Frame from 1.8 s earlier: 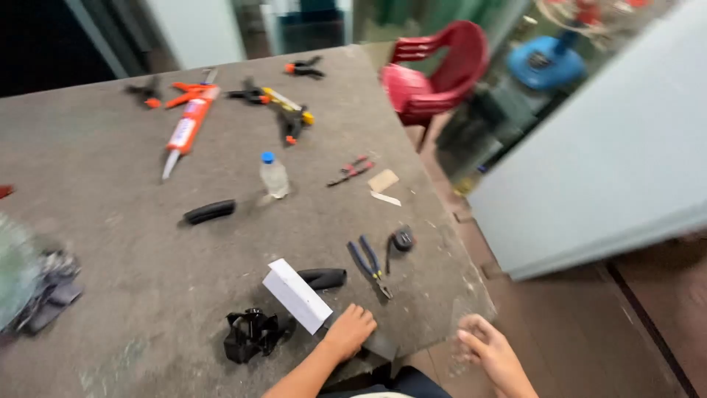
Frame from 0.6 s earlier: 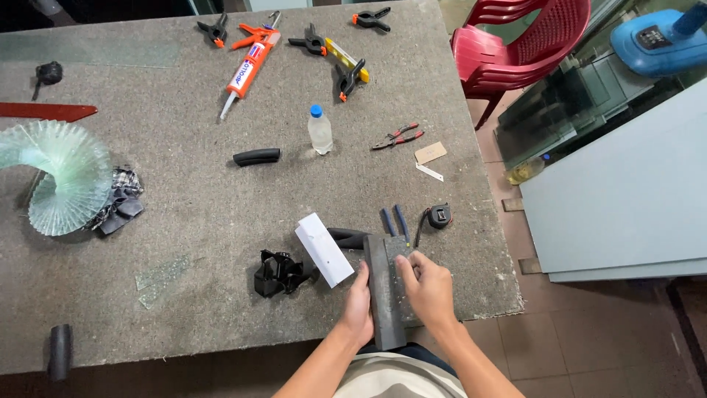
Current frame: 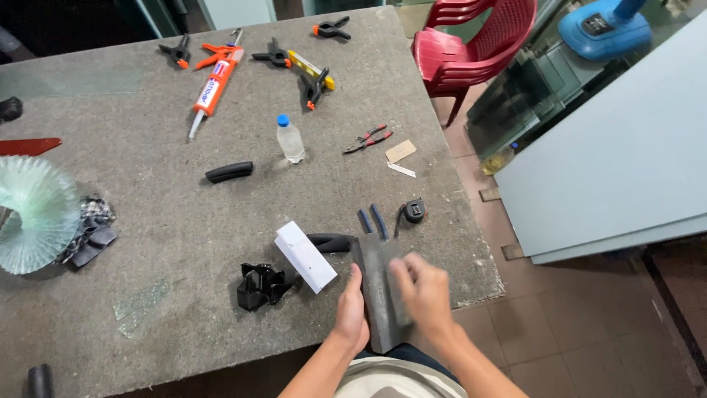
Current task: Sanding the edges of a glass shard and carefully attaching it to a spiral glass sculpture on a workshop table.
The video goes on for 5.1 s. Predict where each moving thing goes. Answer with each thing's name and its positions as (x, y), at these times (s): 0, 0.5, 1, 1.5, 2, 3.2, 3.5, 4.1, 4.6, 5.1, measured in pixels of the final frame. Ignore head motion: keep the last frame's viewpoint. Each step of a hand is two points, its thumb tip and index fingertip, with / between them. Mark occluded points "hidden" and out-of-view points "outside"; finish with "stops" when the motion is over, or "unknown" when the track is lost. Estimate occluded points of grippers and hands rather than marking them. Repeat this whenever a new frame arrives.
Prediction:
rectangular two-tone sharpening stone: (378, 292) (383, 281) (382, 323) (397, 311) (403, 306) (388, 292) (385, 295) (387, 302) (389, 299) (385, 292)
clear textured glass strip: (397, 285) (400, 282) (447, 292) (408, 317) (419, 298) (425, 286) (430, 275) (402, 290) stops
left hand: (356, 264)/(386, 264) (368, 255)/(371, 236) (372, 265)/(395, 292) (372, 266)/(389, 246) (374, 263)/(389, 240) (360, 252)/(368, 229) (357, 256)/(366, 234) (361, 257)/(375, 235) (365, 258)/(378, 235) (368, 256)/(364, 235)
right hand: (394, 263)/(406, 283) (402, 276)/(415, 294) (448, 273)/(459, 298) (404, 298)/(425, 313) (411, 280)/(426, 303) (433, 261)/(423, 283) (426, 268)/(417, 270) (399, 273)/(409, 292) (399, 274)/(411, 296) (401, 274)/(411, 289)

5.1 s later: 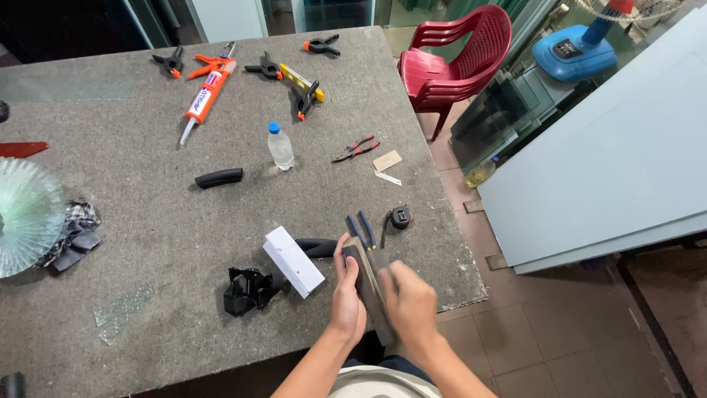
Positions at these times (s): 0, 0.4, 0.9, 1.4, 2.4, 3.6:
rectangular two-tone sharpening stone: (368, 291) (365, 290) (371, 290) (350, 260) (335, 296) (361, 318)
clear textured glass strip: (386, 287) (379, 303) hidden hidden (355, 296) (385, 246)
left hand: (351, 256)/(348, 236) (341, 254)/(345, 233) (349, 250)/(381, 257) (307, 233)/(326, 229) (306, 253)/(319, 237) (353, 262)/(383, 274)
right hand: (383, 273)/(393, 288) (378, 290)/(393, 306) (379, 279)/(398, 282) unknown

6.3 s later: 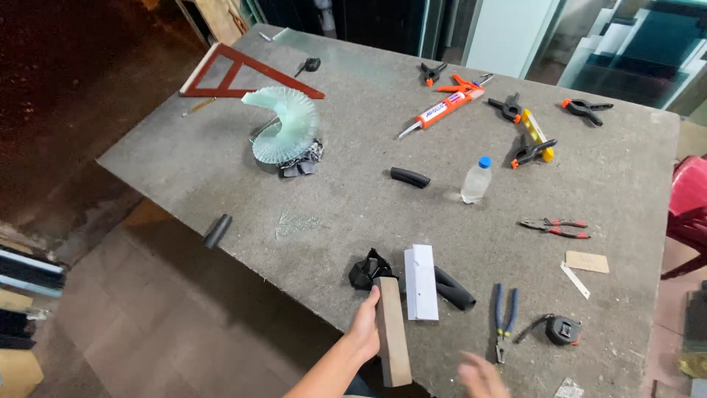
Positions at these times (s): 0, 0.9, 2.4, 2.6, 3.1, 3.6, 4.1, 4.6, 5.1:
rectangular two-tone sharpening stone: (392, 331) (334, 286) hidden (363, 300) (333, 268) (332, 265) (328, 260) (318, 251) (318, 249)
clear textured glass strip: (298, 219) (286, 216) (375, 303) (363, 304) (321, 239) (315, 229) (301, 222) (293, 218) (299, 208)
left hand: (376, 284)/(402, 295) (300, 231)/(299, 221) (380, 301)/(396, 292) (372, 277)/(384, 270) (344, 232)/(351, 260) (340, 226)/(362, 254) (335, 226)/(355, 232) (326, 220)/(348, 221) (320, 212)/(347, 225)
right hand: (437, 360)/(437, 346) (337, 304)/(349, 286) (384, 321)/(383, 325) (398, 319)/(394, 324) (349, 262)/(342, 283) (349, 255)/(340, 274) (338, 252)/(333, 270) (330, 251)/(326, 268) (357, 243)/(353, 248)

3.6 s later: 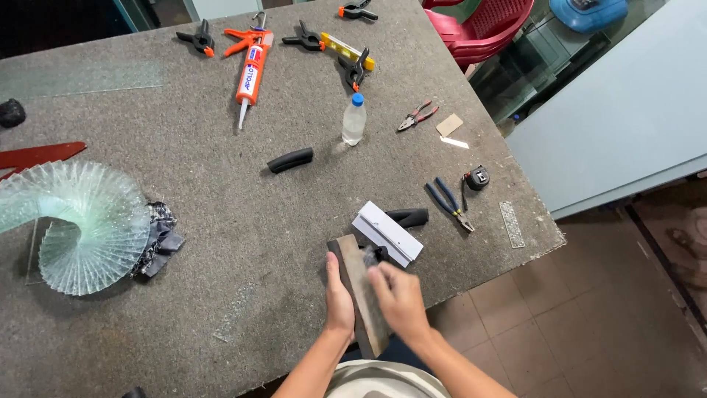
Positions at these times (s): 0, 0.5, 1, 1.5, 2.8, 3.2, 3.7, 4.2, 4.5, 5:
rectangular two-tone sharpening stone: (359, 295) (353, 296) (349, 298) (337, 297) (326, 297) (325, 300) (329, 300) (339, 307) stops
clear textured glass strip: (376, 282) (363, 290) (360, 294) (375, 274) (350, 329) (369, 285) (357, 290) (360, 287) (357, 289) (355, 294)
left hand: (329, 257)/(370, 259) (330, 261)/(341, 248) (327, 265)/(339, 244) (300, 264)/(336, 249) (287, 270)/(314, 247) (288, 270)/(314, 248) (289, 268)/(320, 247) (305, 270)/(334, 247) (302, 268)/(330, 245) (298, 269)/(329, 250)
right hand: (371, 271)/(382, 294) (363, 279)/(379, 297) (361, 285)/(376, 303) (381, 254)/(382, 261) (358, 325)/(375, 334) (392, 270)/(396, 259) (376, 297)/(386, 282) (365, 278)/(379, 300) (360, 278)/(378, 300) (356, 284)/(375, 305)

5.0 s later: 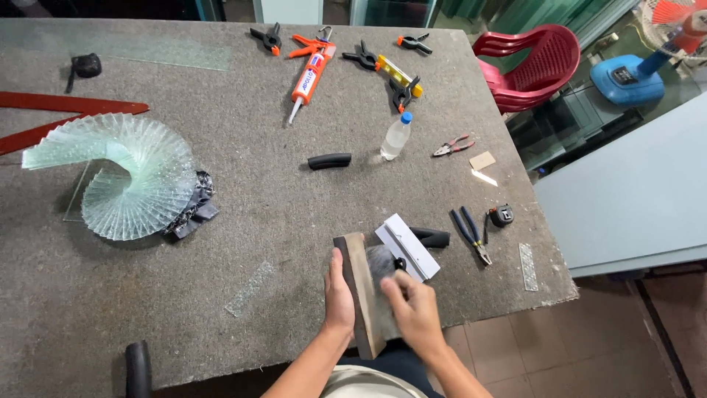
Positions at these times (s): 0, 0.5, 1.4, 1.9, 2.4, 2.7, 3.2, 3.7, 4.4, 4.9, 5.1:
rectangular two-tone sharpening stone: (360, 295) (352, 286) (285, 304) (233, 336) (176, 370) (265, 326) (318, 297) (320, 292) stops
clear textured glass strip: (382, 285) (377, 282) hidden hidden hidden (340, 298) stops
clear textured glass strip: (250, 289) (250, 289) hidden hidden hidden (280, 291) (342, 283) (341, 277) (332, 299) (331, 302) (360, 275)
left hand: (333, 251)/(362, 241) (331, 253)/(339, 252) (236, 277)/(242, 275) unknown
right hand: (383, 278)/(398, 301) (375, 286)/(391, 307) (328, 283)/(333, 272) unknown

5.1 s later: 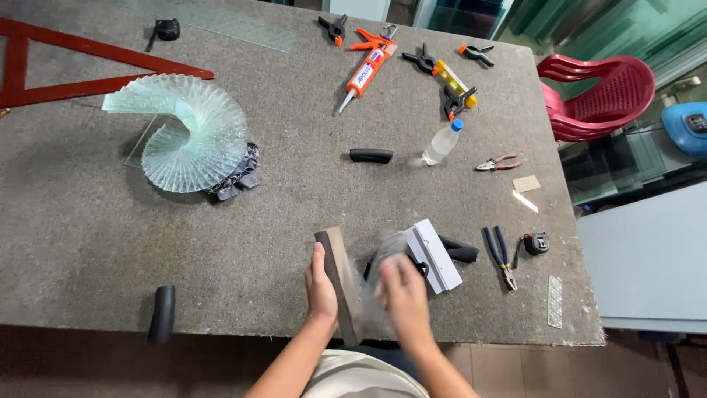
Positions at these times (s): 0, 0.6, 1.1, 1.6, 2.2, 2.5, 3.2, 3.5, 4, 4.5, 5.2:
rectangular two-tone sharpening stone: (341, 285) (340, 290) (332, 284) (334, 295) (338, 301) (351, 309) (341, 305) (338, 292) (332, 273) (326, 254) (334, 272)
clear textured glass strip: (386, 269) (408, 263) (365, 313) (393, 278) (385, 283) (368, 300) (369, 285) (357, 277) (369, 259) (379, 244) (385, 270)
left hand: (317, 247)/(336, 252) (307, 252)/(336, 232) (300, 254)/(322, 247) (305, 256)/(329, 243) (308, 260)/(337, 249) (324, 263)/(352, 256) (316, 264)/(332, 253) (318, 255)/(325, 276) unknown
right hand: (381, 268)/(380, 283) (398, 261)/(399, 267) (362, 305)/(373, 323) (408, 263)/(398, 253) (380, 302)/(380, 280) (364, 283)/(378, 305) (368, 270)/(386, 295) (355, 275)/(371, 293) unknown

